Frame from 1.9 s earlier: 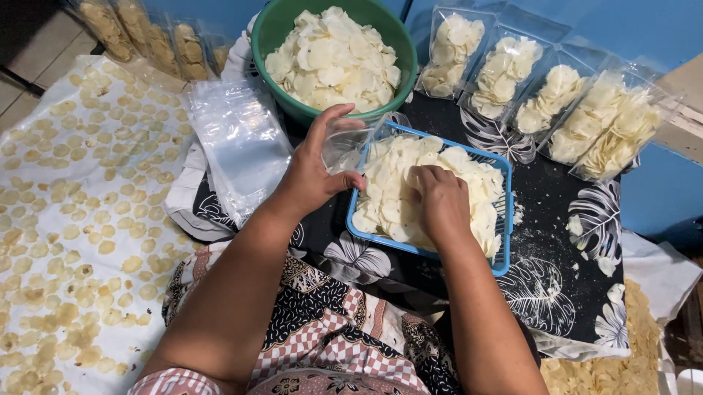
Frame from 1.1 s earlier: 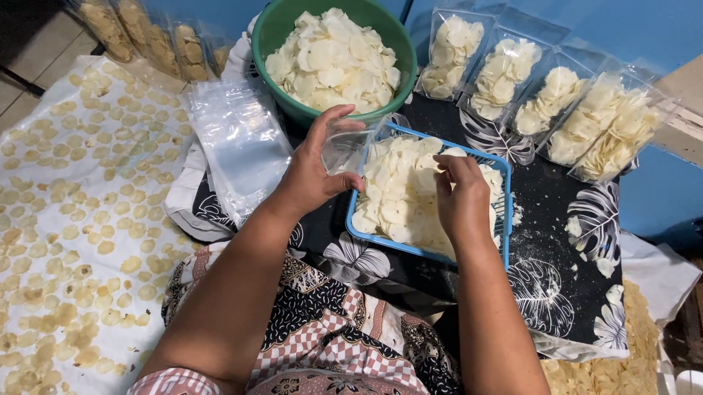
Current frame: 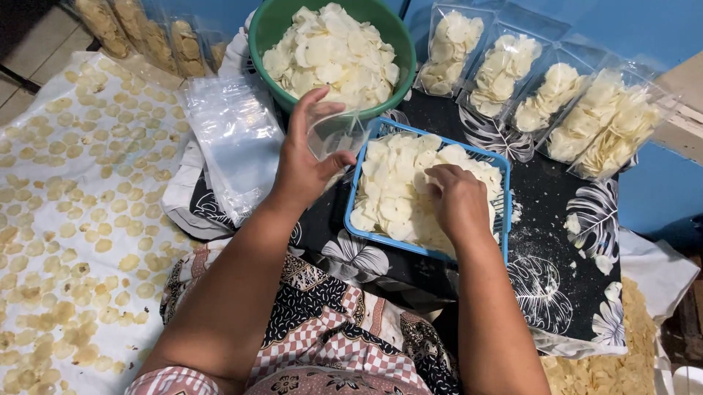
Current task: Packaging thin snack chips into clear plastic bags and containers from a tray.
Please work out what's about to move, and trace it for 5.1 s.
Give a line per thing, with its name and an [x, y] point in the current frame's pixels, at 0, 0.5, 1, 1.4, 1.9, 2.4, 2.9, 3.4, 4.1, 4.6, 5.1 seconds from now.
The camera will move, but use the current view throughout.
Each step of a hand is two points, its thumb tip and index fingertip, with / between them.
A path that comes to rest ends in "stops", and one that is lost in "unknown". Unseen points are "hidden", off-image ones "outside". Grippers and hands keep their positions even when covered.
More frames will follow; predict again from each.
clear plastic bag: [337, 136] [349, 144] [366, 163] [370, 167] [371, 168] [371, 171] [369, 165] stops
left hand: [362, 163]/[326, 90] [371, 188]/[345, 96] [382, 217]/[371, 115] [386, 219]/[376, 118] [389, 220]/[381, 123] [369, 220]/[376, 146] [373, 210]/[374, 143] [372, 213]/[373, 144] [373, 217]/[374, 144] [372, 207]/[368, 136] [371, 209]/[371, 141]
right hand: [432, 188]/[426, 174] [427, 192]/[421, 188] [426, 168]/[418, 168] [413, 176]/[392, 163] [403, 184]/[390, 182] [405, 186]/[398, 186] [411, 224]/[409, 199] [412, 216]/[415, 206] [434, 169]/[424, 165] [395, 217]/[396, 192] [429, 175]/[430, 175]

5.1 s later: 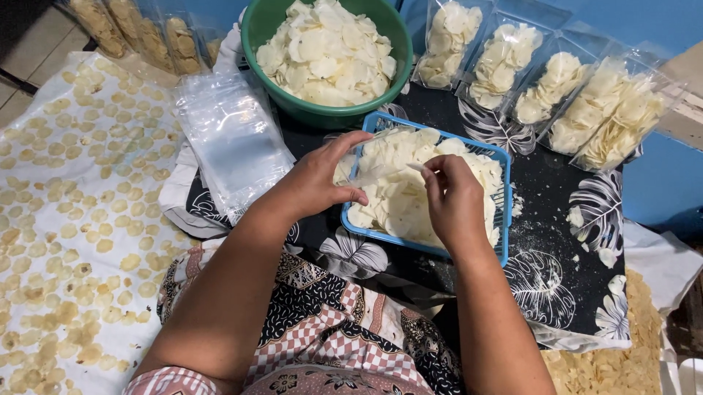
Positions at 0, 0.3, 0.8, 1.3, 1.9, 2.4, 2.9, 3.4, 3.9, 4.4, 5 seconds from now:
clear plastic bag: [360, 160] [360, 161] [359, 161] [359, 161] [356, 156] [348, 151] [344, 140] [347, 143] [351, 147] [353, 148] [357, 157]
left hand: [368, 206]/[367, 137] [369, 210]/[369, 139] [368, 209]/[366, 138] [367, 209]/[363, 138] [364, 202]/[359, 131] [366, 187]/[357, 125] [367, 176]/[349, 110] [369, 177]/[351, 113] [370, 184]/[355, 119] [371, 185]/[356, 121] [371, 196]/[363, 128]
right hand: [427, 171]/[428, 171] [408, 170]/[403, 165] [408, 196]/[406, 182] [419, 188]/[418, 176] [421, 171]/[415, 149] [439, 162]/[426, 148] [399, 230]/[394, 215] [403, 233]/[401, 215] [405, 233]/[403, 212] [409, 218]/[410, 213] [444, 163]/[440, 161]

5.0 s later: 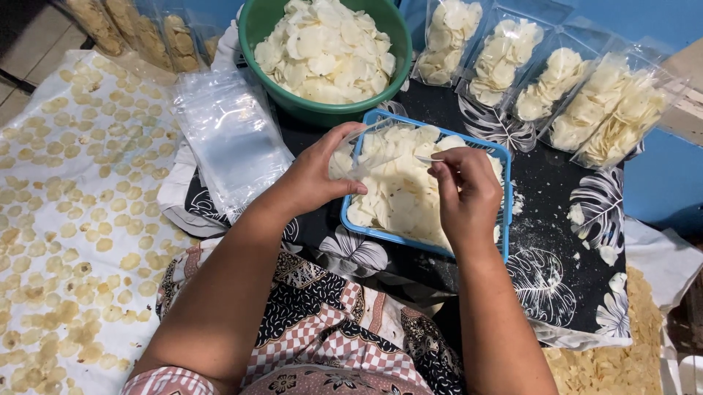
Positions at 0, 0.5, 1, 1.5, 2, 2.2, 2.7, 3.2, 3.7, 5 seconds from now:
clear plastic bag: [356, 155] [358, 158] [351, 145] [350, 148] [336, 157] [336, 175] [339, 187] [333, 160] [338, 143] [360, 151]
thin pale chip: hidden hidden hidden hidden [411, 163] [408, 170] [374, 183] hidden hidden hidden
left hand: [370, 194]/[362, 126] [368, 201]/[366, 133] [366, 184]/[351, 119] [365, 185]/[351, 118] [349, 196]/[346, 126] [344, 210]/[350, 142] [340, 215]/[360, 163] [341, 173]/[345, 119] [342, 139]/[310, 95] [365, 190]/[338, 118]
right hand: [443, 161]/[439, 159] [403, 167]/[390, 146] [400, 206]/[402, 171] [401, 199]/[402, 194] [433, 163]/[431, 160] [433, 172]/[431, 173] [411, 177]/[395, 178] [392, 185]/[394, 153] [314, 224]/[368, 144] [431, 196]/[434, 182]

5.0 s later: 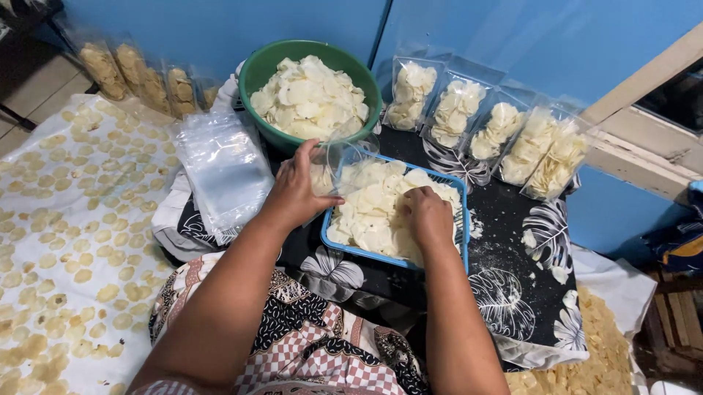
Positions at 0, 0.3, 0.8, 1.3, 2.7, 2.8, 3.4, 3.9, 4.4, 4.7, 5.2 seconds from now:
clear plastic bag: [335, 168] [344, 176] [349, 182] [344, 183] [348, 188] [347, 188] [300, 150] [328, 170] [349, 187] [347, 185] [338, 174]
left hand: [341, 203]/[315, 140] [343, 213]/[323, 151] [345, 214]/[331, 156] [343, 214]/[331, 155] [346, 220]/[342, 164] [348, 219]/[342, 162] [334, 173]/[295, 126] [338, 200]/[315, 143] [345, 217]/[339, 156] [343, 214]/[336, 155] [340, 204]/[322, 146]
right hand: [403, 212]/[405, 199] [427, 191]/[426, 188] [407, 179]/[410, 177] [397, 189]/[390, 183] [393, 193]/[393, 185] [381, 190]/[380, 171] [399, 232]/[395, 223] [403, 213]/[403, 209] [405, 182]/[410, 180] [410, 184]/[404, 177] [383, 232]/[380, 216]

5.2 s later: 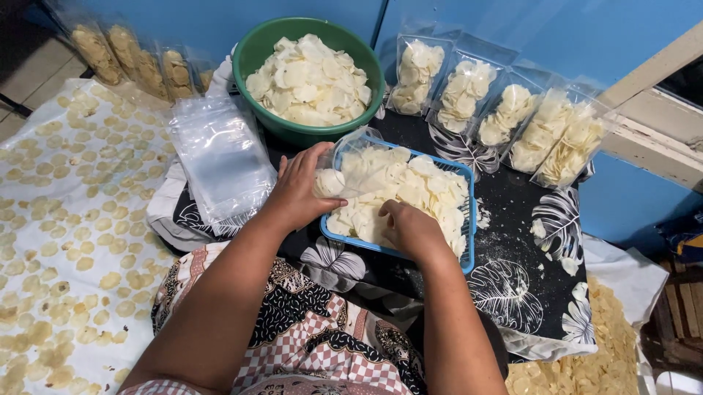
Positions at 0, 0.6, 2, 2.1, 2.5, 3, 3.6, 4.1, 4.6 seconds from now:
clear plastic bag: [344, 173] [350, 187] [351, 190] [351, 190] [311, 156] [306, 158] [341, 181] [348, 189] [337, 175]
left hand: [345, 204]/[328, 144] [343, 214]/[337, 155] [343, 220]/[341, 158] [345, 222]/[343, 160] [333, 176]/[288, 126] [331, 174]/[298, 129] [343, 213]/[333, 151] [344, 219]/[341, 158] [341, 206]/[328, 146]
right hand: [388, 233]/[385, 218] [417, 180]/[418, 178] [411, 176]/[411, 177] [399, 182]/[398, 179] [436, 176]/[427, 165] [419, 204]/[414, 190] [420, 192]/[413, 186] [396, 183]/[389, 165] [417, 221]/[426, 216]

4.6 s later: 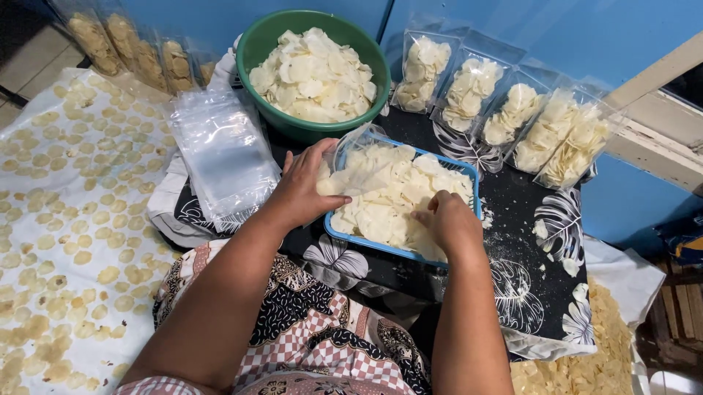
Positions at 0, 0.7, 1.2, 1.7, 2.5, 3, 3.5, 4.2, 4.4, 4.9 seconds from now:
clear plastic bag: [343, 170] [353, 180] [353, 185] [327, 160] [331, 165] [352, 184] stops
long pale chip: hidden [419, 169] [397, 178] [347, 158] hidden hidden hidden hidden hidden hidden
left hand: [346, 202]/[334, 141] [348, 210]/[342, 149] [349, 216]/[346, 152] [346, 186]/[316, 126] [347, 196]/[323, 129] [348, 216]/[345, 153] [349, 213]/[343, 148] [346, 214]/[340, 150] [346, 215]/[343, 151] [349, 215]/[346, 152]
right hand: [421, 219]/[431, 213] [438, 181]/[442, 169] [418, 182]/[429, 183] [443, 177]/[437, 163] [409, 214]/[408, 204] [422, 181]/[433, 180] [416, 193]/[414, 184] [434, 175]/[436, 169] [437, 171]/[432, 175] [395, 196]/[389, 177]

